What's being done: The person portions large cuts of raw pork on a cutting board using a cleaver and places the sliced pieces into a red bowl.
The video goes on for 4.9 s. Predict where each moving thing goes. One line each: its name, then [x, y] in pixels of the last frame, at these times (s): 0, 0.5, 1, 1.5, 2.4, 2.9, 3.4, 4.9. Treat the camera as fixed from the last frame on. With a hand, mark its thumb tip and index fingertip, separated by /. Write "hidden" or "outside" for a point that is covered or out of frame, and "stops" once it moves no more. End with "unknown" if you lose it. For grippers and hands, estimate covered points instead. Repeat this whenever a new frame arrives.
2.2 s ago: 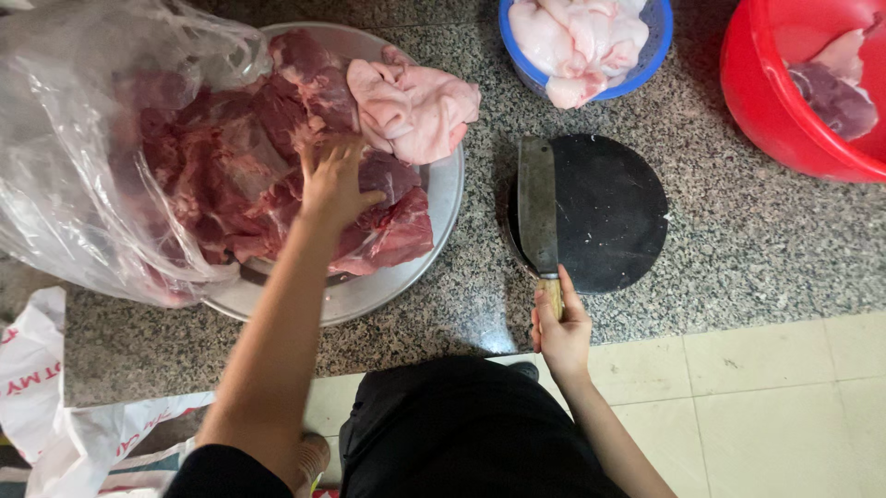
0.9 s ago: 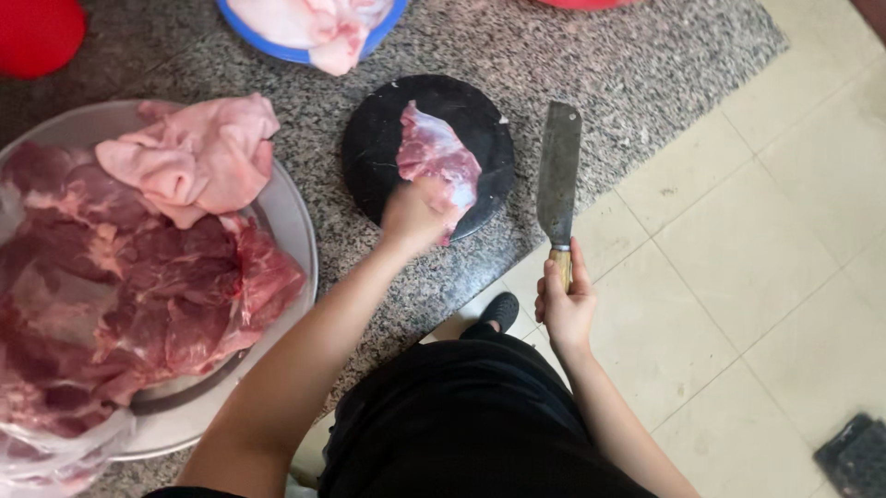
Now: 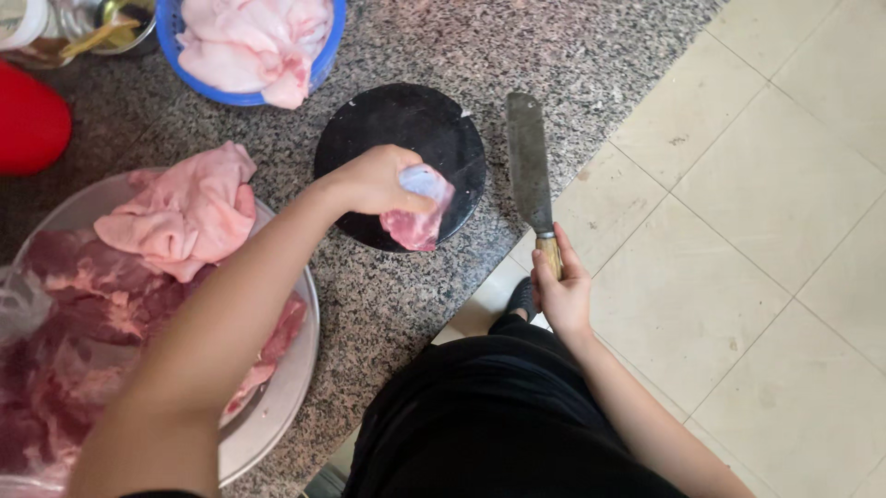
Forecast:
cleaver with wooden handle: [530, 170] [516, 178] [495, 185] [463, 150] [472, 205] [503, 278] [571, 227] [493, 171]
small cut of pork: [418, 208] [433, 176] [434, 170] [430, 177] [436, 186] [452, 186] [447, 207] [439, 170]
left hand: [425, 211]/[419, 193] [404, 115]/[395, 89] [446, 153]/[415, 123] [442, 161]/[418, 129] [435, 160]/[419, 128] [430, 159]/[404, 125] [461, 179]/[430, 164] [443, 203]/[442, 186]
right hand: [537, 255]/[556, 225] [534, 261]/[546, 232] [538, 258]/[539, 224] [500, 225]/[505, 191] [497, 285]/[504, 252] [554, 363]/[554, 325] [596, 315]/[604, 282] [520, 251]/[530, 220]

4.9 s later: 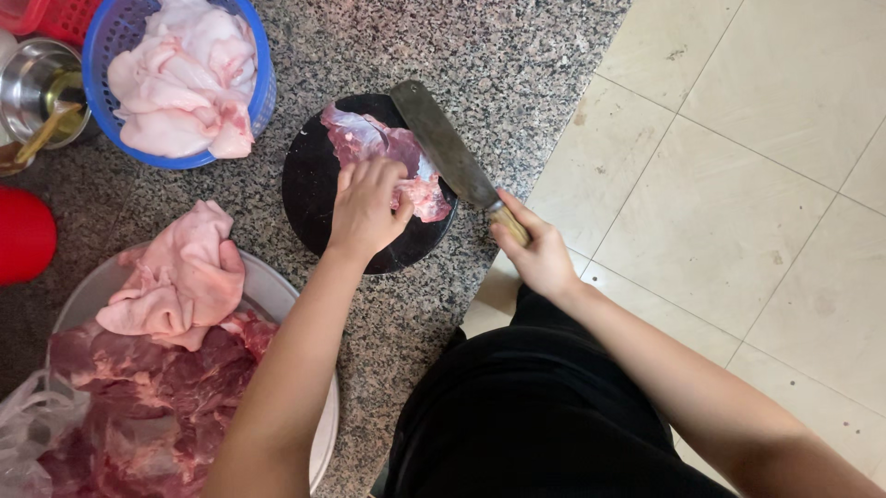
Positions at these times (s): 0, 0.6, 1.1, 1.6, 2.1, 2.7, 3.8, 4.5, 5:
cleaver with wooden handle: [446, 148] [418, 155] [475, 222] [520, 188] [438, 117] [420, 176] [424, 187] [488, 223] [463, 138]
small cut of pork: [392, 159] [384, 153] [398, 151] [387, 140] [384, 148] [374, 158] [389, 165] [386, 145] [396, 155]
left hand: [404, 195]/[398, 177] [395, 154]/[353, 124] [386, 151]/[345, 127] [393, 185]/[404, 159] [397, 151]/[375, 170] [367, 150]/[327, 125] [369, 145]/[318, 126] [363, 156]/[305, 126] [370, 125]/[338, 132]
right hand: [493, 228]/[500, 190] [466, 236]/[472, 196] [527, 298]/[526, 257] [589, 259]/[592, 212] [485, 210]/[496, 174] [473, 250]/[475, 211] [473, 260]/[472, 220] [560, 294]/[551, 246] [518, 234]/[528, 207]

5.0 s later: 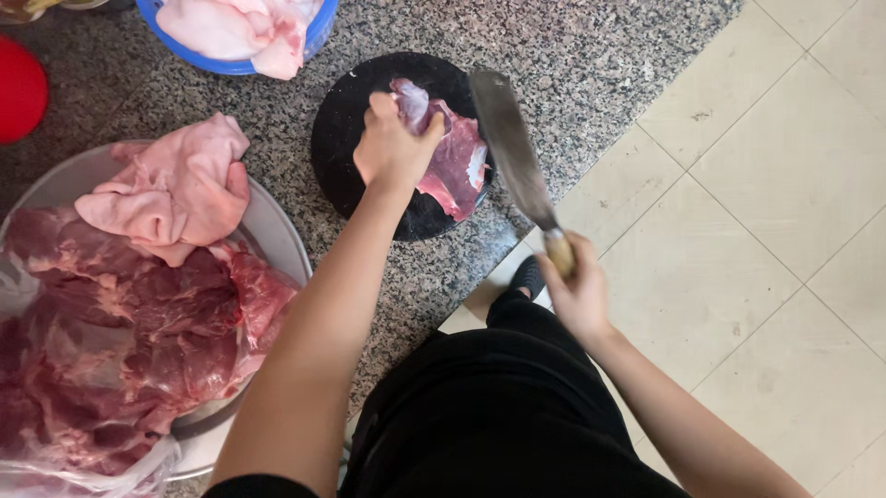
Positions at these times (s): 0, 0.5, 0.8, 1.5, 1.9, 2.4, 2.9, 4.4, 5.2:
cleaver with wooden handle: [514, 155] [460, 149] [451, 130] [422, 86] [447, 139] [513, 181] [446, 134] [437, 118] [475, 188]
small cut of pork: [446, 152] [443, 159] [443, 170] [446, 168] [447, 159] [440, 139] [431, 138] [430, 126] [435, 130]
left hand: [432, 116]/[396, 114] [414, 106]/[386, 96] [420, 115]/[389, 95] [416, 116]/[388, 96] [405, 111]/[377, 98] [419, 114]/[389, 117] [411, 112]/[393, 128] [420, 139]/[399, 148] [412, 138]/[392, 143]
right hand: [541, 258]/[555, 236] [496, 237]/[508, 197] [486, 215]/[497, 176] [467, 167]/[471, 125] [494, 222]/[501, 178] [553, 270]/[562, 226] [487, 219]/[499, 177] [479, 199]/[490, 162] [521, 268]/[529, 228]

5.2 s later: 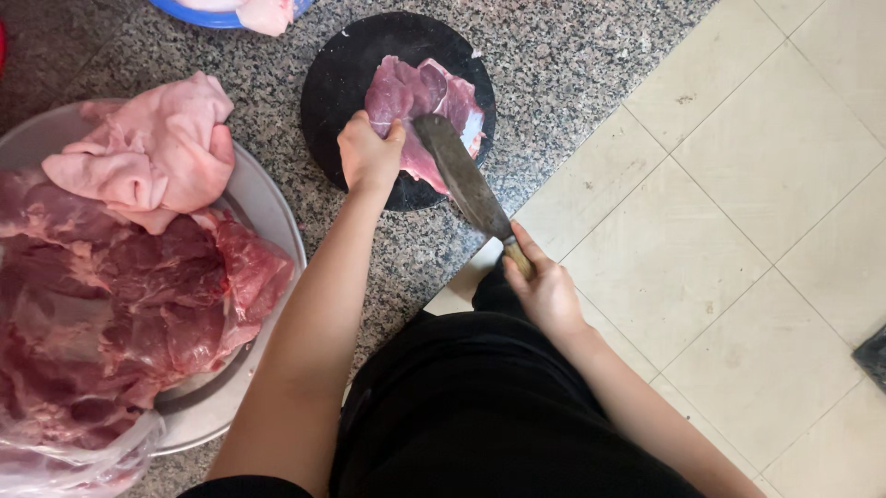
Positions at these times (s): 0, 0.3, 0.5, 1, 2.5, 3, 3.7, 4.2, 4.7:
cleaver with wooden handle: [464, 180] [486, 209] [522, 226] [444, 115] [416, 79] [416, 111] [398, 69] [423, 104] [454, 157]
small cut of pork: [424, 118] [420, 119] [418, 130] [420, 126] [417, 118] [415, 110] [407, 114] stops
left hand: [399, 124]/[377, 128] [388, 131]/[360, 123] [376, 137]/[335, 109] [394, 99]/[373, 109] [391, 95]/[369, 115] [391, 112]/[363, 111] [371, 130]/[336, 96] [422, 191]/[431, 169] [422, 192]/[431, 170]
right hand: [505, 262]/[515, 223] [538, 291]/[543, 251] [565, 306]/[573, 265] [475, 207]/[490, 166] [464, 161]/[474, 120] [464, 192]/[471, 150] [453, 144]/[460, 105] [474, 187]/[480, 148] [516, 233]/[519, 194]

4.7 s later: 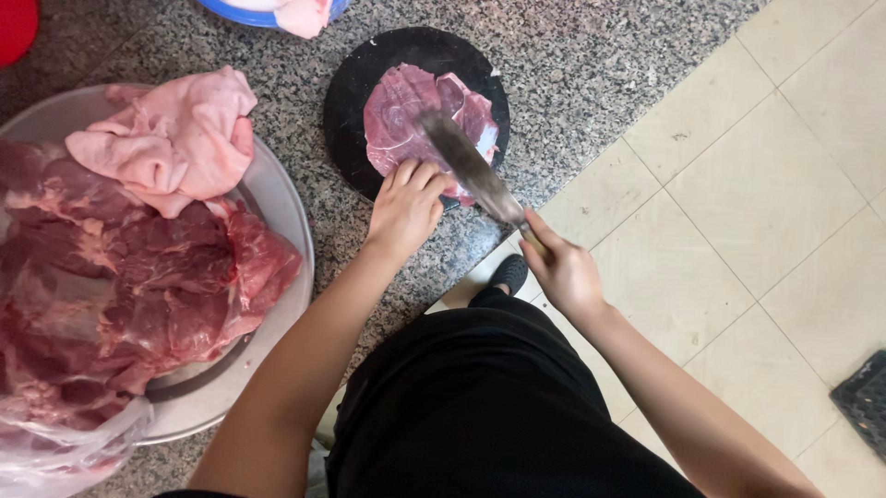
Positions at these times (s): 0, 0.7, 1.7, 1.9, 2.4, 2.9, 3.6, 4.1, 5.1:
cleaver with wooden handle: [471, 170] [453, 131] [545, 182] [545, 160] [648, 189] [704, 208] [410, 116] [368, 152] [254, 182]
small cut of pork: [428, 129] [439, 129] [445, 144] [453, 156] [506, 182] outside outside outside hidden
left hand: [437, 201]/[447, 181] [452, 186]/[456, 176] [423, 111]/[417, 82] [477, 142]/[481, 89] [546, 179]/[537, 160] outside [319, 229]/[320, 220] [189, 270]/[165, 263] [194, 261]/[156, 257]
right hand: [524, 247]/[529, 210] [493, 218]/[504, 179] [565, 274]/[583, 240] [552, 264]/[573, 232] [614, 279]/[641, 254] [648, 282]/[681, 265] [454, 205]/[458, 175] [422, 226]/[427, 226] [323, 255]/[326, 250]

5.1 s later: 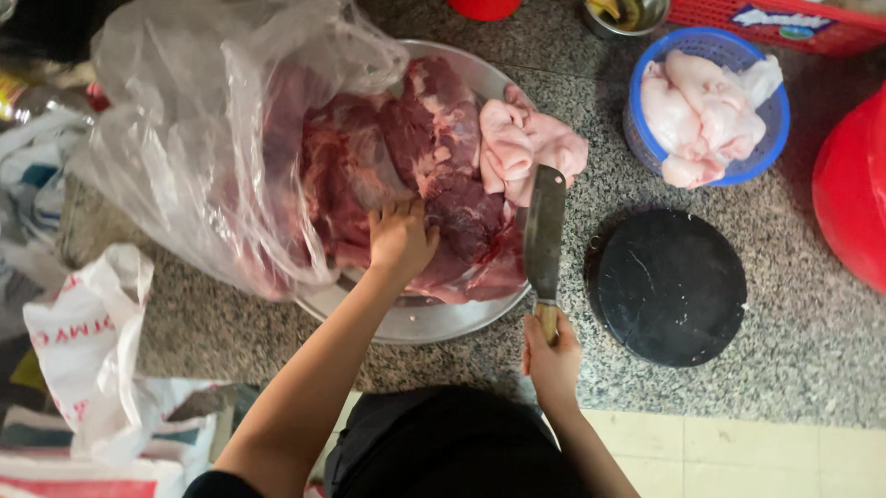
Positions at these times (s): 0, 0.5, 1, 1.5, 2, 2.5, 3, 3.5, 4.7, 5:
cleaver with wooden handle: [544, 238] [493, 198] [525, 128] [476, 214] [523, 260] [527, 271] [507, 253] [472, 227] [408, 288] [388, 225]
large slab of raw pork: [401, 180] [401, 180] [401, 180] [370, 159] [383, 190] [386, 195] [391, 210] [379, 214] [415, 215] [412, 205]
clear plastic bag: [221, 145] [221, 145] [210, 81] [187, 104] [174, 154] [178, 170] [213, 264] [228, 294] [254, 289] [254, 289]
round metal tray: [408, 191] [408, 191] [408, 191] [408, 191] [393, 186] [389, 190] [389, 203] [389, 192] stops
folded pale pork skin: [530, 145] [530, 145] [530, 145] [530, 145] [499, 140] [490, 147] [453, 111] [440, 127] stops
left hand: [436, 229]/[418, 203] [371, 190]/[360, 159] [224, 127]/[213, 117] [260, 151]/[260, 164] [284, 241]/[276, 230] [295, 249]/[302, 243] [355, 304]/[375, 301] [188, 186]/[194, 175] [349, 220]/[349, 214] [355, 220]/[355, 197]
right hand: [530, 319]/[531, 318] [510, 281]/[531, 249] [530, 205]/[553, 179] [474, 299]/[496, 272] [490, 338]/[509, 322] [474, 345]/[480, 349] [458, 334]/[464, 334] [439, 325]/[444, 326] [361, 384]/[379, 391] [329, 330]/[351, 333]

